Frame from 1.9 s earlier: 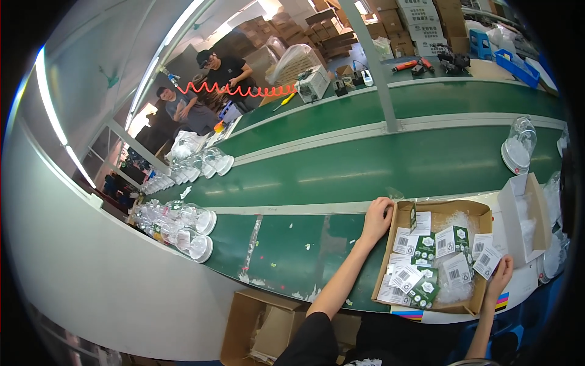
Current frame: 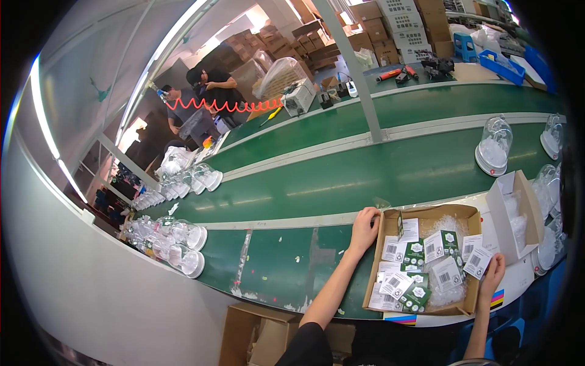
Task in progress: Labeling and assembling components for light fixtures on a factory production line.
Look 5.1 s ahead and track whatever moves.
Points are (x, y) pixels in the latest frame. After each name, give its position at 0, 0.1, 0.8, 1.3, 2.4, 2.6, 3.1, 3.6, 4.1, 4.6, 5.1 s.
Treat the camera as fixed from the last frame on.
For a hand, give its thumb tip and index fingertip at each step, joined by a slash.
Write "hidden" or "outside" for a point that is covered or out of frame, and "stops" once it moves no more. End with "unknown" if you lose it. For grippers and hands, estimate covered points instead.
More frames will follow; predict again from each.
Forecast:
green and white barcode hang tag: (477, 262) (479, 262) (479, 264) (480, 263) (476, 264) (475, 264) (476, 263) (479, 262) (474, 258) (476, 256) (504, 260)
right hand: (494, 260)/(495, 260) (494, 258)/(491, 258) (495, 259)/(493, 261) (495, 258)/(493, 258) (493, 259)/(491, 260) (493, 258)/(490, 260) (493, 257)/(491, 259) (498, 259)/(495, 259) (496, 259)/(493, 259) (497, 261)/(494, 262) (534, 253)/(534, 250)

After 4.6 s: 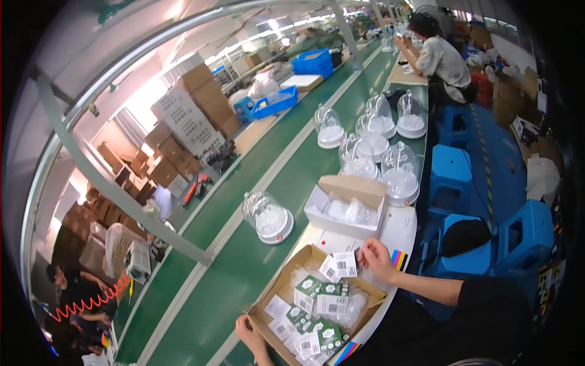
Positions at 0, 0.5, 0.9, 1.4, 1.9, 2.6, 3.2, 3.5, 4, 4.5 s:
green and white barcode hang tag: (345, 265) (350, 260) (361, 310) (329, 338) (314, 333) (231, 257) (222, 240) (219, 242) (216, 245) (216, 254)
left hand: (252, 319)/(249, 318) (250, 316)/(244, 310) (259, 313)/(261, 305) (318, 339)/(316, 324) (301, 331)/(295, 316) (224, 255)/(224, 245) (214, 230)/(218, 227) (212, 230)/(215, 229) (209, 233)/(208, 227) (212, 238)/(213, 234)
right hand: (364, 248)/(364, 251) (371, 224)/(369, 222) (360, 274)/(361, 274) (301, 315)/(304, 314) (310, 297)/(313, 298) (238, 233)/(238, 229) (227, 221)/(230, 219) (223, 225)/(229, 223) (218, 229)/(224, 227) (218, 238)/(225, 235)

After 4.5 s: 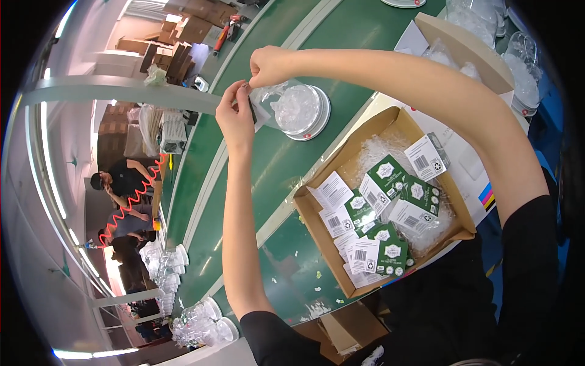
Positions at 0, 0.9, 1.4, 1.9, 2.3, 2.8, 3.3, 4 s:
green and white barcode hang tag: (253, 110) (247, 110) (238, 123) (192, 173) (183, 158) (185, 146) hidden hidden
clear dome lamp with white base: (292, 107) (292, 107) (292, 107) (230, 149) (185, 136) (193, 136) (186, 151) (186, 151)
left hand: (244, 88)/(246, 82) (252, 98)/(247, 94) (244, 110)/(244, 105) (182, 150)/(182, 146) (171, 148)/(167, 147) (178, 135)/(171, 131) (242, 157)/(230, 146) (247, 229)/(215, 228)
right hand: (255, 85)/(266, 79) (248, 99)/(269, 90) (255, 107)/(270, 99) (316, 105)/(308, 88) (324, 127)/(307, 98) (314, 130)/(295, 101) (313, 134)/(294, 104) (357, 196)/(336, 181)

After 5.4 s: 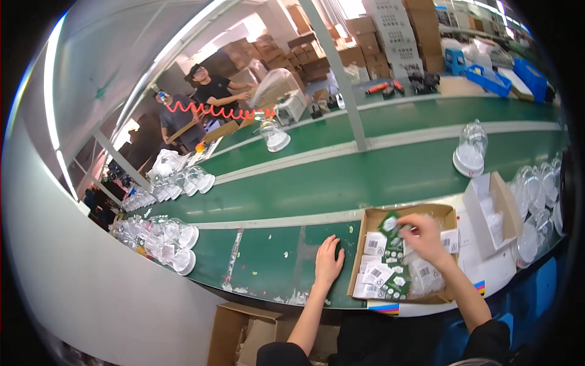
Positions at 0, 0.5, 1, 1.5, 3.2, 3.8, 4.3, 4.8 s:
green and white barcode hang tag: (391, 226) (476, 269) (476, 253) (470, 256) (420, 296) (394, 321) (398, 314) (390, 322)
left hand: (341, 248)/(337, 238) (339, 253)/(335, 243) (338, 252)/(334, 242) (336, 253)/(332, 243) (408, 301)/(414, 286) (385, 319)/(393, 295) (398, 306)/(407, 300) (399, 301)/(404, 301)
right hand: (403, 232)/(399, 219) (478, 266)/(481, 251) (492, 255)/(475, 238) (469, 262)/(477, 249) (417, 305)/(428, 292) (406, 311)/(400, 305) (413, 307)/(408, 306) (399, 321)/(399, 309)

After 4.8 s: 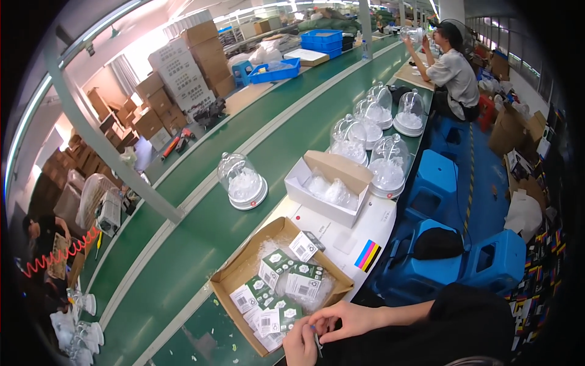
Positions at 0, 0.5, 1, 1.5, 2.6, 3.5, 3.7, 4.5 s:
green and white barcode hang tag: (317, 343) (320, 343) (324, 339) (326, 340) (327, 339) (332, 338) (329, 340) (325, 330)
left hand: (306, 324)/(310, 319) (307, 323)/(312, 317) (322, 326)/(319, 316) (326, 325)/(313, 309) (323, 326)/(320, 313) (328, 320)/(332, 323) (332, 322)/(335, 321) (335, 321)/(333, 320)
right hand: (322, 338)/(312, 330) (329, 346)/(315, 333) (330, 327)/(325, 328) (331, 334)/(319, 325) (331, 316)/(329, 315) (338, 318)/(337, 316) stops

